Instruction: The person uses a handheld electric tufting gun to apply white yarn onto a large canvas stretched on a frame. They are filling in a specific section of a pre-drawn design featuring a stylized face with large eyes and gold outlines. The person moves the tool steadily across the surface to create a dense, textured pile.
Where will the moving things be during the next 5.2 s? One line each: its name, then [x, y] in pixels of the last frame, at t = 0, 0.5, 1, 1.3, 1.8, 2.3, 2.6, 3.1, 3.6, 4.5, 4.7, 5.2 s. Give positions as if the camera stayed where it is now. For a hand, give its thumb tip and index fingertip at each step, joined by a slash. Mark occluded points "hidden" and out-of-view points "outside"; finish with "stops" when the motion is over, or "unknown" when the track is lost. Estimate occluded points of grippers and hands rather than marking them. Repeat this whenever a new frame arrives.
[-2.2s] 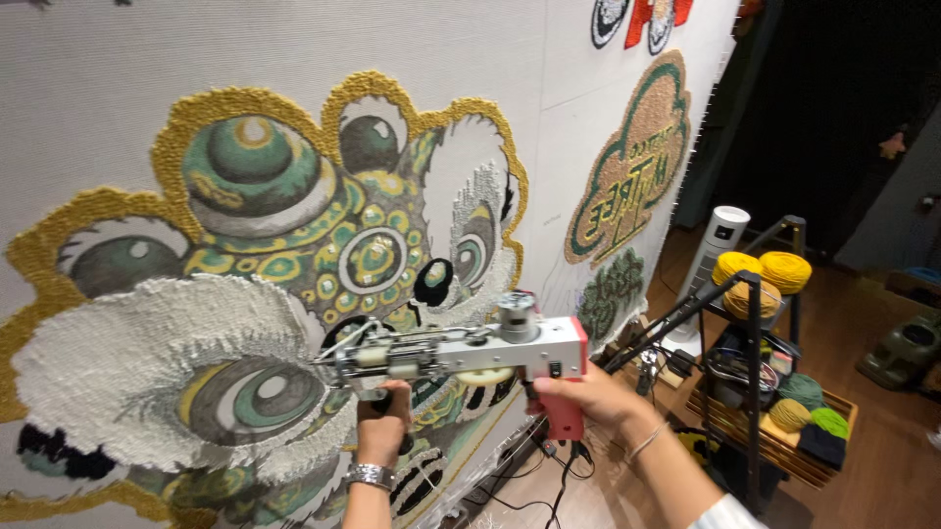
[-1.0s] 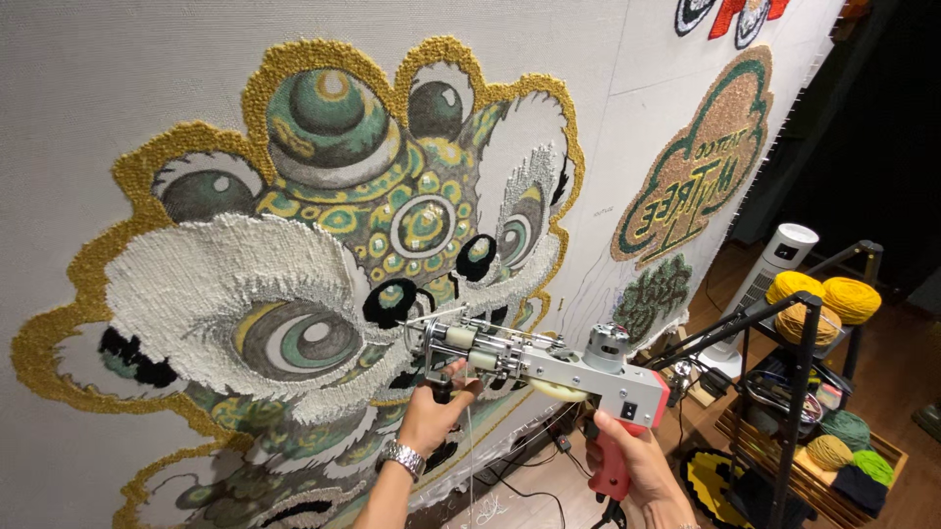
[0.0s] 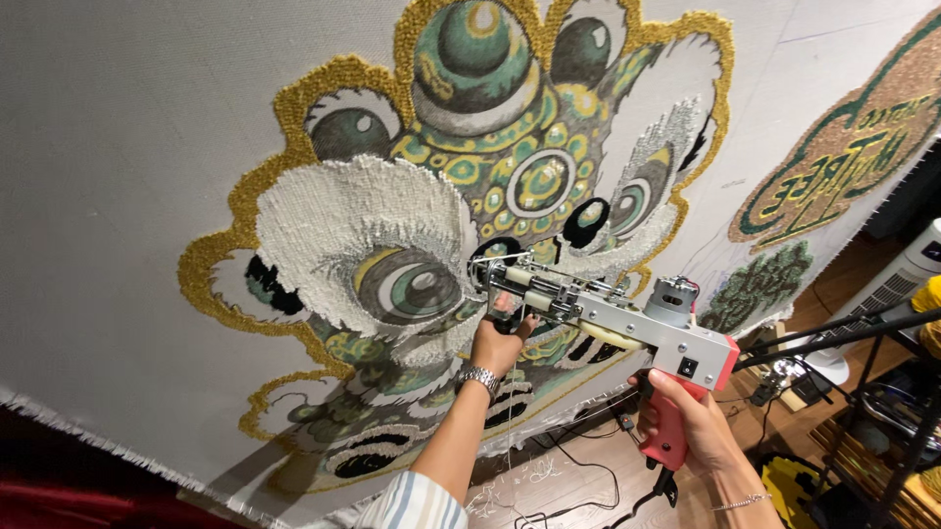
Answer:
electric tufting gun with red handle: [620, 322] [610, 324] [605, 322] [596, 316] [578, 312] [546, 321] [542, 321] [542, 320] [544, 318] [537, 317] [537, 317] [525, 319]
white yarn strand: [510, 400] [520, 389] [516, 390] [510, 386] [499, 382] [484, 373] [483, 371] [503, 379] [507, 373] [527, 355] [497, 358] [498, 371]
left hand: [532, 320]/[512, 298] [530, 321]/[510, 296] [524, 324]/[523, 320] [522, 315]/[521, 313] [503, 315]/[497, 323] [471, 310]/[442, 323] [452, 305]/[438, 314] [449, 305]/[440, 312] [451, 299]/[439, 309] [451, 292]/[436, 294] [453, 292]/[437, 297] [441, 287]/[422, 279]
right hand: [655, 376]/[634, 384] [638, 376]/[620, 386] [632, 372]/[614, 384] [623, 365]/[605, 378] [594, 363]/[586, 377] [543, 375]/[541, 378] [539, 376]/[531, 387] [540, 376]/[533, 384] [540, 372]/[535, 381] [537, 373]/[544, 392] [540, 383]/[540, 372] [527, 381]/[540, 354]

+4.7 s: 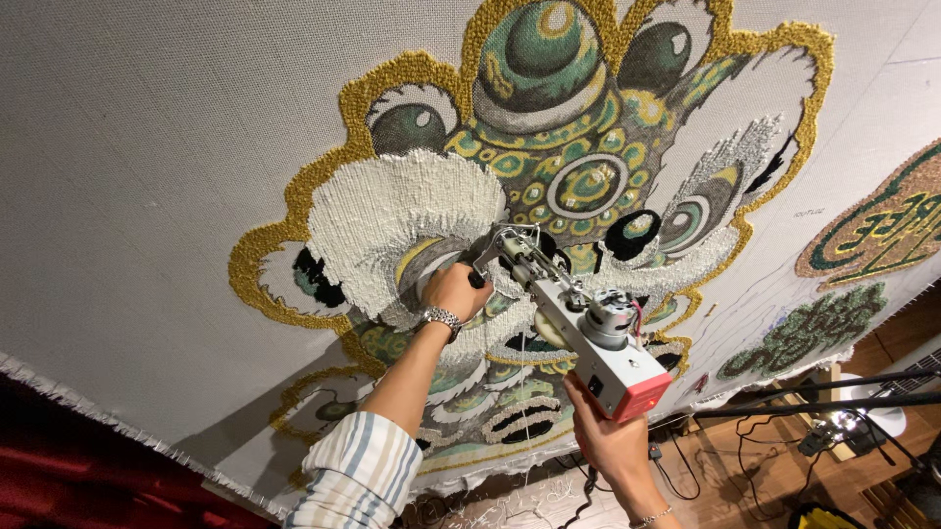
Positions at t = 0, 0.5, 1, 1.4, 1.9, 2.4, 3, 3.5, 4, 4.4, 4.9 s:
electric tufting gun with red handle: [573, 325] [562, 325] [565, 320] [564, 315] [569, 300] [575, 292] [585, 284] [593, 280] [604, 286] [659, 297] [686, 321]
white yarn strand: [526, 360] [526, 373] [525, 386] [524, 397] [528, 374] [545, 360] [537, 360] [574, 315] [573, 321] [593, 359] [588, 374]
left hand: [491, 288]/[474, 290] [479, 281]/[461, 270] [478, 271]/[459, 258] [476, 265]/[460, 261] [476, 255]/[457, 246] [477, 244]/[461, 239] [481, 237]/[463, 239] [486, 234]/[467, 233] [498, 238]/[475, 242] [573, 270]/[575, 267] [593, 282]/[593, 281]
right hand: [570, 392]/[571, 381] [557, 389]/[574, 363] [558, 383]/[577, 355] [558, 376]/[571, 358] [561, 365]/[576, 350] [565, 359]/[577, 345] [569, 344]/[576, 368] [577, 339]/[578, 353] [587, 344]/[586, 354] [672, 370]/[666, 367] [710, 404]/[679, 382]

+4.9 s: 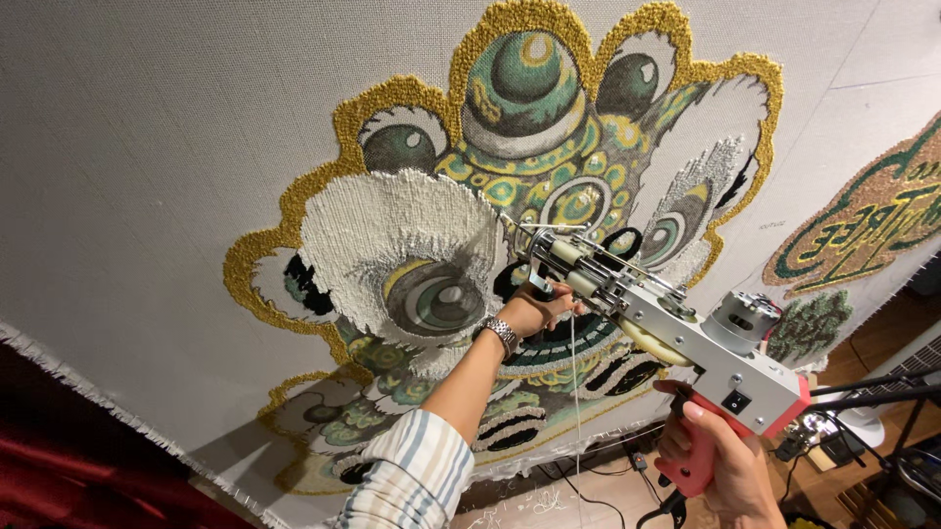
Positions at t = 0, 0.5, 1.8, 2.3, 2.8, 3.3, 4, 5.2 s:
electric tufting gun with red handle: [665, 328] [660, 343] [611, 356] [589, 339] [555, 334] stops
white yarn strand: [575, 385] [566, 404] [524, 422] [519, 411] [526, 393] [530, 377] [556, 366] hidden
left hand: [575, 295]/[576, 294] [572, 326]/[565, 328] [523, 362]/[523, 371] [522, 340]/[512, 348] [473, 319]/[458, 323] [470, 316]/[455, 318] [472, 315]/[462, 316] [476, 303]/[459, 294]
right hand: [690, 406]/[661, 387] [686, 423]/[671, 407] [633, 424]/[612, 416] [598, 406]/[583, 405] [550, 395]/[549, 397] [553, 398]/[544, 394] [563, 393]/[552, 395] [559, 394]/[564, 395]

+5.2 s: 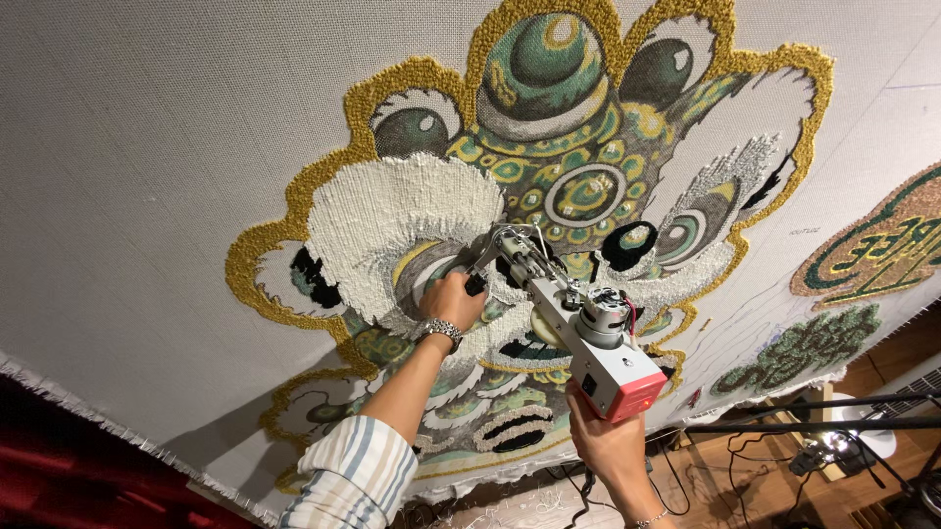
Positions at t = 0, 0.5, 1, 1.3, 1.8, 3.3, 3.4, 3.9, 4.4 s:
electric tufting gun with red handle: [569, 323] [571, 315] [578, 311] [576, 309] [574, 314] [584, 294] [586, 294] [594, 289] [606, 294]
white yarn strand: hidden hidden hidden [530, 378] [536, 379] hidden hidden hidden [587, 345]
left hand: [486, 293]/[470, 282] [481, 285]/[473, 288] [489, 277]/[468, 273] [492, 274]/[471, 279] [485, 268]/[466, 260] [481, 256]/[472, 257] [484, 248]/[472, 250] [486, 249]/[478, 252] [518, 259]/[495, 266]
right hand: [568, 393]/[572, 394] [576, 382]/[583, 369] [580, 378]/[586, 366] [580, 373]/[585, 366] [581, 375]/[595, 351] [587, 359]/[590, 346] [588, 356]/[592, 358] [590, 359]/[586, 359] [605, 369]/[603, 364]

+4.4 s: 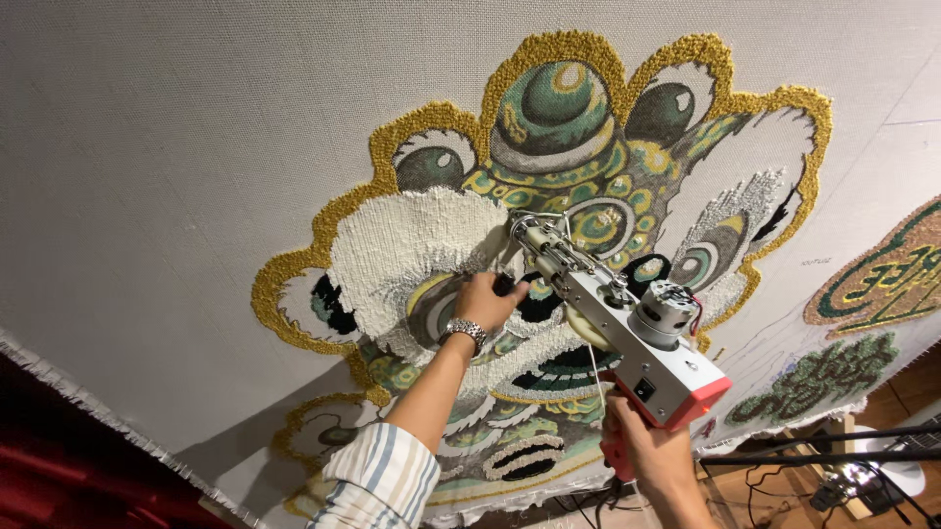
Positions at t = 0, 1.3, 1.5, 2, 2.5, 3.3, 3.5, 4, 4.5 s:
electric tufting gun with red handle: [613, 323] [697, 373] [630, 371] [501, 400] [501, 450] [524, 459] [523, 460] [552, 424] [624, 380]
white yarn strand: [595, 375] [557, 494] [599, 436] [806, 401] [768, 367] [718, 321] [756, 390] [524, 487] hidden
left hand: [526, 289]/[504, 296] [582, 381]/[592, 383] [520, 372]/[522, 376] [438, 412]/[436, 431] [427, 444]/[429, 454] [438, 450]/[437, 471] [437, 452]/[435, 474] [459, 425]/[460, 432] [519, 394]/[523, 396]
right hand: [614, 397]/[612, 393] [567, 486]/[562, 476] [668, 488]/[680, 477] [855, 288]/[862, 289] unknown

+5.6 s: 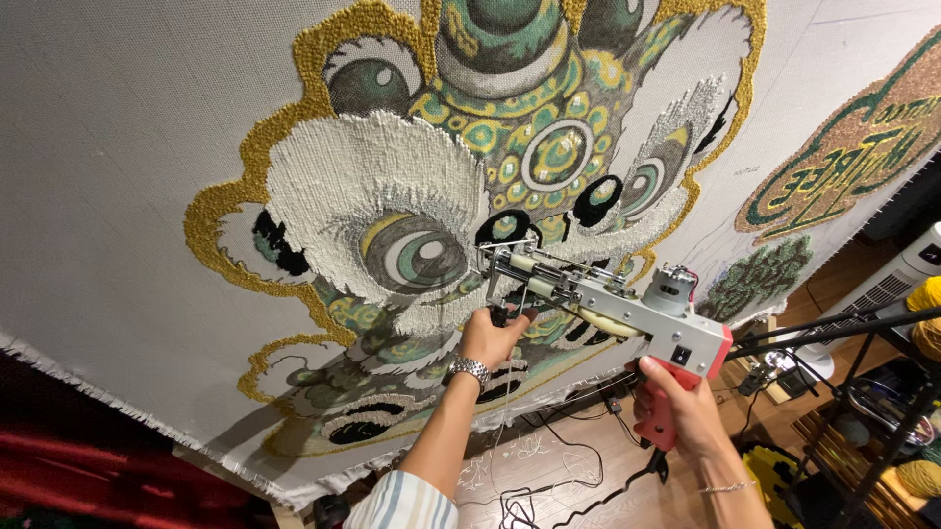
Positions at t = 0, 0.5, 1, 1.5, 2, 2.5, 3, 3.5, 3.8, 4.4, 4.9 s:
electric tufting gun with red handle: [623, 310] [607, 313] [597, 306] [562, 293] [538, 297] [534, 298] [537, 295] [541, 290] [542, 289] stops
white yarn strand: [509, 382] [519, 370] [514, 362] [501, 353] [496, 342] [501, 334] [506, 325] [510, 316] [513, 317] [517, 319] [521, 320]
left hand: [530, 317]/[517, 320] [521, 309]/[501, 328] [512, 304]/[493, 324] [480, 291]/[455, 296] [437, 281]/[426, 274] [437, 281]/[426, 268] [440, 279]/[433, 273] [444, 273]/[435, 267] [445, 273]/[434, 261] [447, 269]/[434, 255] [452, 265]/[436, 252]
right hand: [646, 362]/[634, 370] [626, 364]/[625, 372] [614, 356]/[609, 364] [567, 344]/[568, 357] [528, 352]/[535, 366] [528, 354]/[533, 368] [530, 350]/[535, 367] [534, 348]/[538, 363] [535, 346]/[539, 361] [539, 345]/[538, 353] [543, 347]/[547, 353]

